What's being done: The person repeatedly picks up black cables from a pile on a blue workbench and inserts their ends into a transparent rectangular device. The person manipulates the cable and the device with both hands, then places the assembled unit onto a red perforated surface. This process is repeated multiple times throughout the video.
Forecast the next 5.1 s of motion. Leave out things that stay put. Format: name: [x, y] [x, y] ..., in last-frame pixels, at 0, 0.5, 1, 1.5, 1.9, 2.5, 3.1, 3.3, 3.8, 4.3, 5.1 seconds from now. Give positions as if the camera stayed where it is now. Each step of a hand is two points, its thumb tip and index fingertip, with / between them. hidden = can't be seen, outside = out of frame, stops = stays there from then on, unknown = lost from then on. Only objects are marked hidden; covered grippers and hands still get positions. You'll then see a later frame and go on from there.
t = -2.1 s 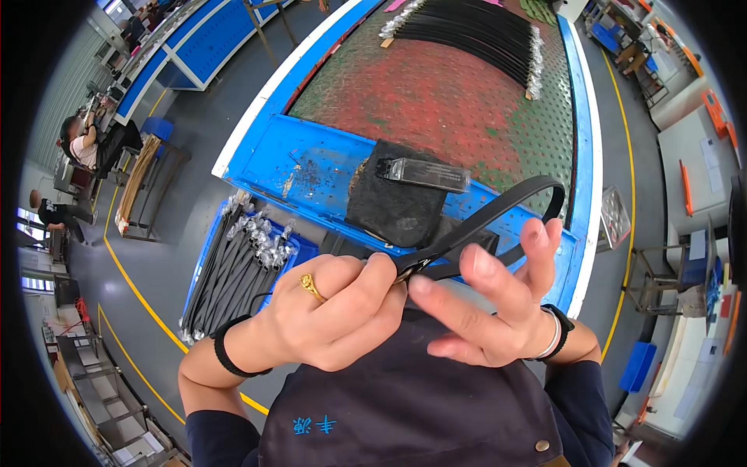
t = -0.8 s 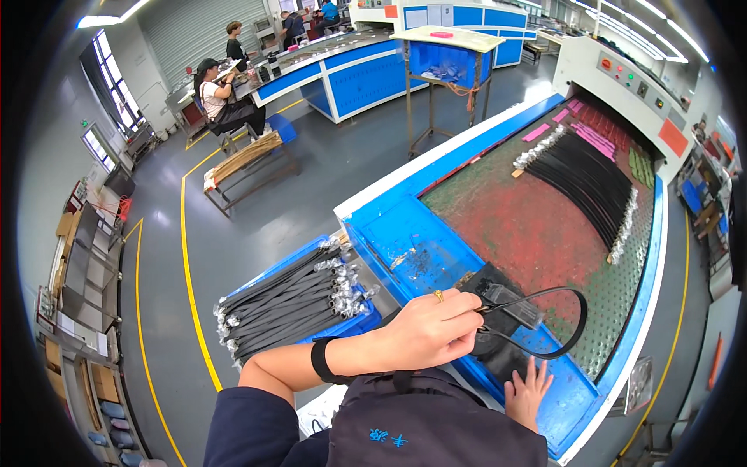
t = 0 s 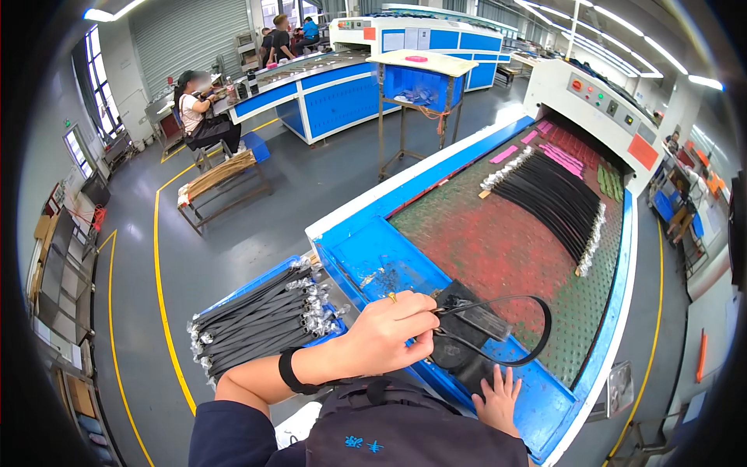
black leather strap with metal clasps: [546, 313] [545, 326] [527, 432] [530, 410] [525, 404] [503, 420] [513, 413] [511, 415] [518, 236] [511, 182] [429, 178]
left hand: [423, 331]/[433, 325] [418, 317]/[430, 317] [406, 362]/[429, 364] [406, 367]/[428, 368] [410, 375]/[422, 375] [431, 382]/[441, 378] [435, 380]/[446, 375] [435, 379]/[444, 376] [378, 298]/[382, 298] [369, 297]/[382, 303] [334, 289]/[333, 288]
right hand: [475, 398]/[483, 385] [550, 390]/[549, 374] [489, 418]/[484, 380] [577, 416]/[565, 383] [488, 390]/[491, 380] [499, 425]/[491, 387] [508, 414]/[499, 375] [509, 415]/[499, 374] [479, 392]/[491, 375] [477, 392]/[481, 389] [497, 350]/[510, 333]

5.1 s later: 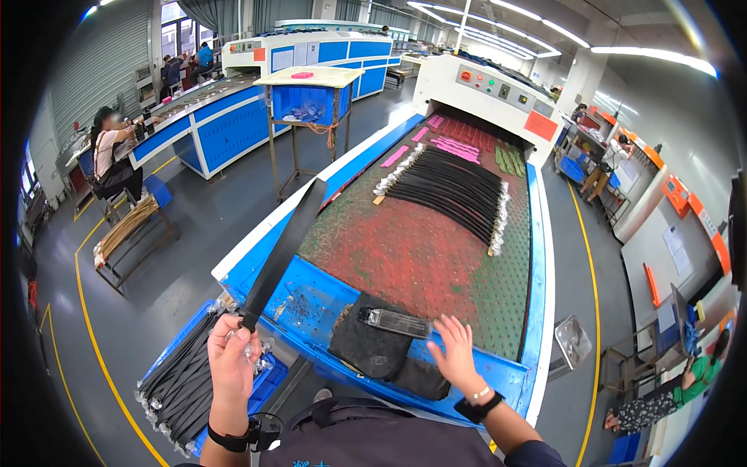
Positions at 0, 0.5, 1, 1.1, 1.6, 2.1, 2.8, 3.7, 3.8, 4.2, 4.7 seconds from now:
black leather strap with metal clasps: [310, 201] [282, 215] [336, 225] [363, 236] [429, 280] [427, 295] [421, 290] [440, 269] [421, 263] [358, 253] [376, 225]
transparent rectangular edge-paint applicator: [396, 322] [397, 323] [468, 302] [491, 303] [450, 350] [419, 361] [427, 364] [518, 337] [526, 314] [398, 316] [400, 320]
left hand: [245, 330]/[245, 328] [218, 347]/[214, 348] [228, 340]/[227, 336] [247, 341]/[248, 335] [334, 358]/[339, 352] [339, 376]/[348, 367] [333, 374]/[341, 365] [323, 367]/[334, 359] [309, 344]/[313, 337] [267, 323]/[265, 326] [302, 348]/[294, 346]
right hand: [429, 347]/[437, 327] [420, 340]/[430, 317] [510, 305]/[501, 288] [537, 308]/[528, 280] [531, 350]/[527, 295] [513, 364]/[514, 299] [514, 381]/[526, 311] [579, 344]/[570, 293] [576, 333]/[575, 292] [425, 319]/[429, 307] [416, 391]/[416, 383]

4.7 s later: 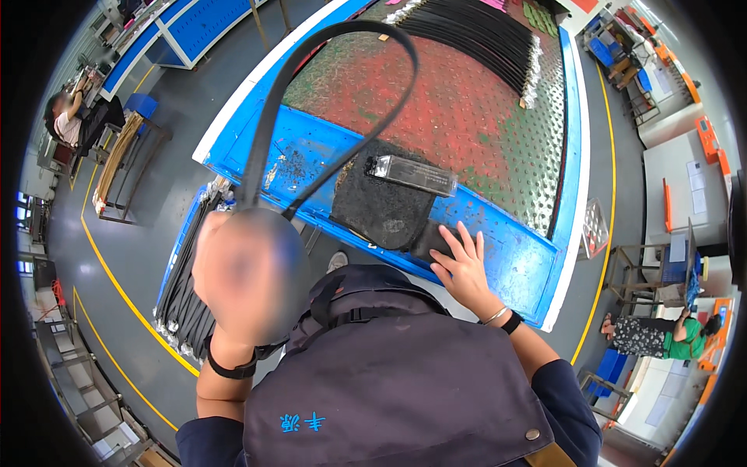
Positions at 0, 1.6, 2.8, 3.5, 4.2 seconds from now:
black leather strap with metal clasps: [376, 27] [517, 72] [520, 182] [553, 142] [561, 133]
left hand: [273, 240]/[259, 240] [360, 274]/[367, 270] [351, 300]/[354, 296] [373, 288]/[390, 278] [389, 294]/[410, 282]
right hand: [437, 266]/[437, 256] [484, 280]/[481, 249] [512, 345]/[505, 308] [525, 302]/[511, 270] [497, 323]/[475, 266]

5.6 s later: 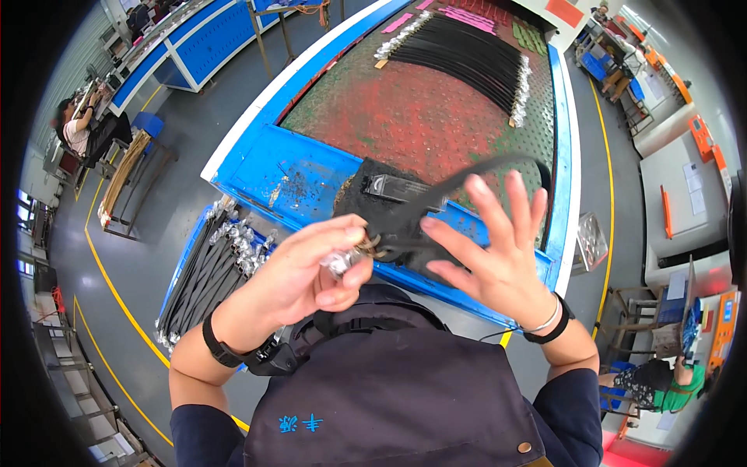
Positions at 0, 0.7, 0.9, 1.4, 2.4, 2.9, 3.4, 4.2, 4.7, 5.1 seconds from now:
black leather strap with metal clasps: [531, 160] [525, 213] [522, 201] [388, 25] [416, 139] [432, 158] [422, 159] [450, 123] [450, 132] [358, 89]
transparent rectangular edge-paint applicator: [404, 191] [404, 191] [404, 191] [404, 191] [511, 208] [419, 263] [411, 264] [435, 269] [439, 270] [470, 196]
left hand: [354, 226]/[361, 242] [357, 287]/[361, 268] [353, 270]/[353, 254] [222, 234]/[249, 262] [312, 293]/[307, 276] [331, 305]/[327, 291] [330, 303]/[323, 289] [314, 308]/[311, 291] [316, 316]/[317, 293] [260, 254]/[250, 250]
right hand: [448, 257]/[446, 229] [427, 273]/[424, 243] [426, 271]/[430, 220] [431, 214]/[444, 181] [601, 224]/[586, 165] [572, 254]/[555, 167] [564, 258]/[560, 172] [583, 256]/[562, 176] [581, 255]/[568, 179] [522, 209]/[532, 178]

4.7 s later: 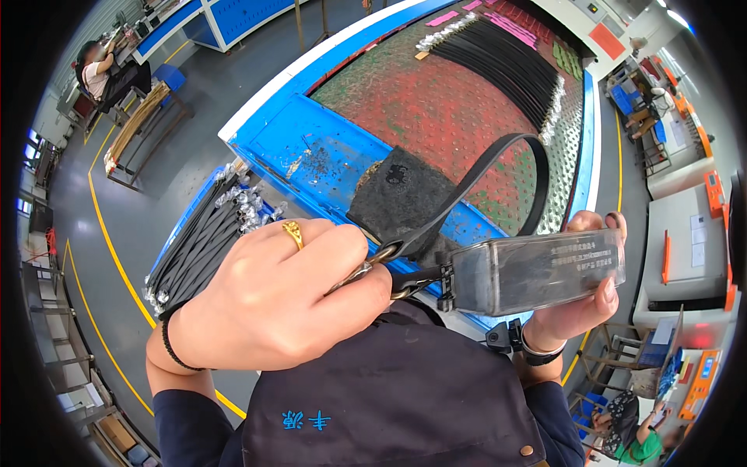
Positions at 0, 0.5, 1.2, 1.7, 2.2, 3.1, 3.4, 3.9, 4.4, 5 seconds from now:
black leather strap with metal clasps: [531, 140] [433, 73] [441, 33] [567, 36] [584, 54] [511, 82] [501, 137] [542, 183] [535, 133] [568, 170]
transparent rectangular edge-paint applicator: [535, 273] [518, 204] [440, 190] stops
left hand: [353, 303]/[364, 279] [293, 225]/[282, 219] [312, 213]/[298, 211] [401, 255]/[409, 250] [400, 286]/[417, 277] [371, 255]/[370, 239] [354, 254]/[351, 239] [390, 277]/[396, 264] [362, 276]/[373, 266] [374, 283]/[393, 273]
right hand: [615, 279]/[608, 208] [552, 227]/[564, 199] [439, 278]/[442, 265] [468, 325]/[473, 282] [444, 341]/[448, 291] [471, 276]/[472, 255] [467, 281]/[468, 269] [460, 315]/[461, 281] [466, 287]/[464, 269] [492, 318]/[484, 282]

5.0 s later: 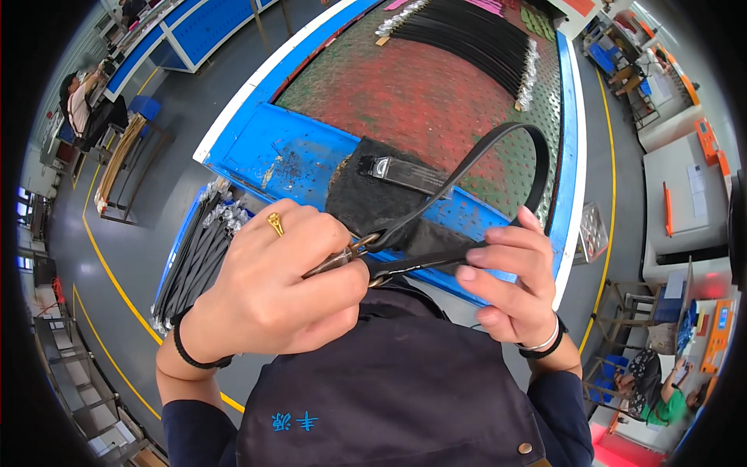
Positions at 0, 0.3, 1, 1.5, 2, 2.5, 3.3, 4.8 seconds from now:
black leather strap with metal clasps: [533, 132] [532, 136] [527, 145] [469, 122] [495, 137] [490, 139] [435, 156] [420, 345]
transparent rectangular edge-paint applicator: [409, 176] [409, 176] [409, 176] [409, 176] [409, 176] [409, 176] [408, 178] [397, 293]
left hand: [334, 287]/[346, 276] [334, 297]/[347, 286] [328, 292]/[339, 281] [288, 253]/[291, 244] [288, 266]/[279, 256] [274, 243]/[269, 241] [222, 270]/[218, 265] [279, 316]/[255, 315]
right hand: [470, 308]/[455, 271] [444, 319]/[424, 275] [495, 328]/[486, 278] [436, 270]/[439, 250] [448, 261]/[451, 257] [435, 274]/[436, 255] [432, 203]/[439, 173] [590, 281]/[573, 157]

